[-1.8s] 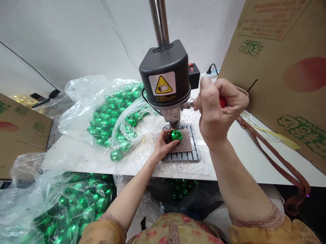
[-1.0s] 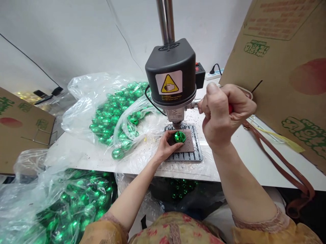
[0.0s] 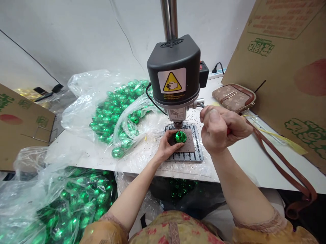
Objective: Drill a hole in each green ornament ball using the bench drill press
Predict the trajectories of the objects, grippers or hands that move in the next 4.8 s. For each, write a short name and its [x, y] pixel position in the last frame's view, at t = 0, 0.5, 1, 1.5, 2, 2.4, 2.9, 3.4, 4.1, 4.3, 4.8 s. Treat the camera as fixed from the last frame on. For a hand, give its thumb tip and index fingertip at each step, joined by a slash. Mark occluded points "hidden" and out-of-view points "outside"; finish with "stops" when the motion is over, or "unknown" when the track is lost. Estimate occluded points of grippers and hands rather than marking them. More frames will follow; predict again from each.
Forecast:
shiny green ornament ball: [181, 137] [181, 137] [191, 192] hidden hidden hidden hidden hidden hidden hidden hidden
shiny green ornament ball: hidden hidden hidden hidden hidden [162, 131] [176, 134] [180, 136] stops
drill press lever with red knob: [220, 120] [220, 121] [224, 104] [224, 105] [225, 106] [223, 107] [226, 108] [225, 108] [223, 112] [222, 117] [220, 120]
left hand: [185, 143]/[178, 132] [184, 143]/[178, 132] [190, 201]/[196, 197] [158, 134]/[160, 134] [148, 113]/[145, 112] [162, 131]/[158, 124] [178, 138]/[174, 128] [185, 141]/[178, 130] stops
right hand: [209, 113]/[220, 133] [210, 114]/[218, 134] [216, 77]/[222, 109] [216, 81]/[220, 111] [217, 83]/[220, 113] [216, 84]/[220, 114] [217, 85]/[219, 115] [217, 87]/[218, 115] [215, 91]/[218, 120] [213, 101]/[220, 126] [210, 111]/[221, 131]

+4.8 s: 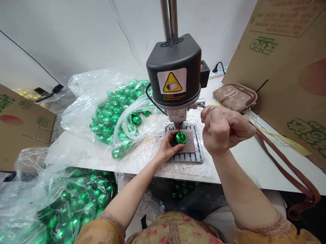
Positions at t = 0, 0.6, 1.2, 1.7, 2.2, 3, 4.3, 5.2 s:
shiny green ornament ball: [181, 138] [181, 138] [187, 189] hidden hidden hidden hidden hidden
shiny green ornament ball: [137, 120] [137, 120] [137, 120] [145, 123] [153, 125] [169, 134] [181, 137] [181, 138]
drill press lever with red knob: [222, 121] [221, 124] [226, 101] [226, 102] [227, 102] [228, 104] [227, 110] [220, 122]
left hand: [186, 144]/[179, 132] [186, 144]/[179, 132] [184, 200]/[195, 195] [146, 117]/[146, 117] [157, 129]/[156, 120] [170, 133]/[165, 128] [185, 142]/[179, 132] [184, 142]/[179, 132]
right hand: [212, 112]/[222, 133] [211, 116]/[218, 136] [220, 70]/[223, 104] [219, 75]/[217, 107] [218, 76]/[222, 109] [220, 81]/[222, 110] [219, 89]/[221, 119] [211, 117]/[220, 136]

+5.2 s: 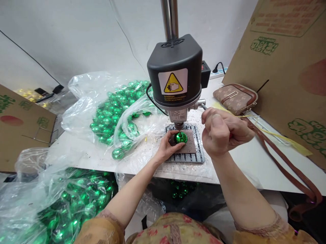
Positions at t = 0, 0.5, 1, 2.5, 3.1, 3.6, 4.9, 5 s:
shiny green ornament ball: [181, 138] [181, 139] [186, 187] hidden hidden hidden hidden hidden
shiny green ornament ball: hidden hidden hidden [171, 135] [178, 136] [180, 137] stops
drill press lever with red knob: [222, 123] [228, 110] [229, 100] [228, 104] [230, 104] [229, 84] [222, 122] [222, 123]
left hand: [185, 143]/[179, 133] [185, 141]/[178, 133] [186, 198]/[193, 194] [170, 132]/[170, 128] [181, 139]/[177, 131] [183, 140]/[180, 131] stops
right hand: [212, 117]/[221, 136] [217, 91]/[222, 121] [222, 73]/[225, 106] [222, 78]/[225, 111] [223, 78]/[223, 110] [220, 37]/[225, 85] [213, 116]/[222, 135] [212, 117]/[222, 136]

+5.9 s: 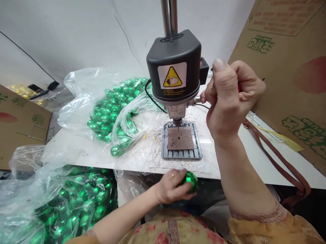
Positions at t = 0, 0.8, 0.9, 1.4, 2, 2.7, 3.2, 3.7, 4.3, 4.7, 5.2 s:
shiny green ornament ball: hidden hidden hidden [142, 122] [169, 132] [176, 133] [179, 134] [180, 135] [180, 134] [180, 134] [178, 149]
drill press lever with red knob: [227, 91] [226, 97] [226, 97] [226, 98] [226, 98] [227, 99] [227, 100] [223, 112] [220, 117] [219, 119] [226, 87]
left hand: [190, 188]/[189, 181] [135, 125]/[138, 123] [135, 125]/[136, 123] [144, 120]/[142, 115] [173, 135]/[167, 126] [180, 137]/[174, 127] [183, 139]/[178, 129] [184, 140]/[178, 129] unknown
right hand: [215, 62]/[224, 94] [219, 68]/[216, 101] [220, 68]/[216, 101] [218, 71]/[219, 102] [217, 72]/[220, 104] [220, 71]/[220, 105] [218, 76]/[221, 108] [215, 97]/[219, 122] [211, 109]/[219, 129] [211, 112]/[218, 132] [215, 56]/[222, 90]

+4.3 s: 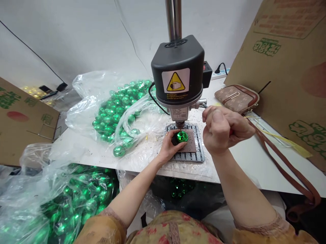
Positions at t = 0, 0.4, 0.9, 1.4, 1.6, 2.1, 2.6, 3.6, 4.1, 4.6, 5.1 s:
shiny green ornament ball: [182, 137] [183, 136] [181, 151] hidden hidden hidden hidden hidden hidden hidden hidden
drill press lever with red knob: [223, 121] [222, 123] [229, 92] [229, 94] [229, 97] [225, 98] [223, 101] [216, 102] [219, 101] [218, 102] [217, 103]
right hand: [214, 113]/[222, 133] [214, 116]/[221, 136] [218, 61]/[225, 94] [222, 63]/[224, 97] [221, 68]/[223, 99] [223, 70]/[224, 100] [220, 76]/[224, 104] [217, 74]/[222, 105] [220, 73]/[222, 104] stops

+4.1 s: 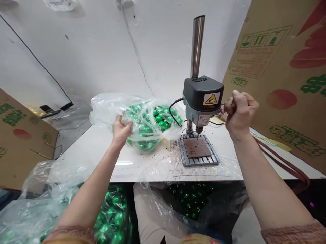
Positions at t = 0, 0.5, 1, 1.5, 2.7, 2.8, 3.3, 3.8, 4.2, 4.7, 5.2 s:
shiny green ornament ball: hidden hidden hidden [164, 127] [191, 138] [191, 139] [195, 140] [197, 142] stops
drill press lever with red knob: [234, 106] [234, 107] [234, 107] [235, 106] [238, 107] [238, 106] [239, 106] [239, 106] [238, 108] [236, 114] [234, 118]
left hand: [130, 119]/[120, 112] [165, 137]/[164, 136] [157, 134]/[158, 133] [167, 127]/[165, 125] [193, 139]/[188, 134] [193, 139]/[188, 134] [198, 142]/[191, 135] [202, 146]/[195, 138] stops
right hand: [233, 92]/[236, 108] [233, 92]/[236, 108] [234, 92]/[237, 108] [234, 92]/[237, 108] [235, 93]/[237, 109] [235, 93]/[237, 109] [236, 93]/[237, 109] [236, 93]/[237, 109] [235, 97]/[237, 114] [234, 107]/[239, 121] [232, 113]/[238, 126]

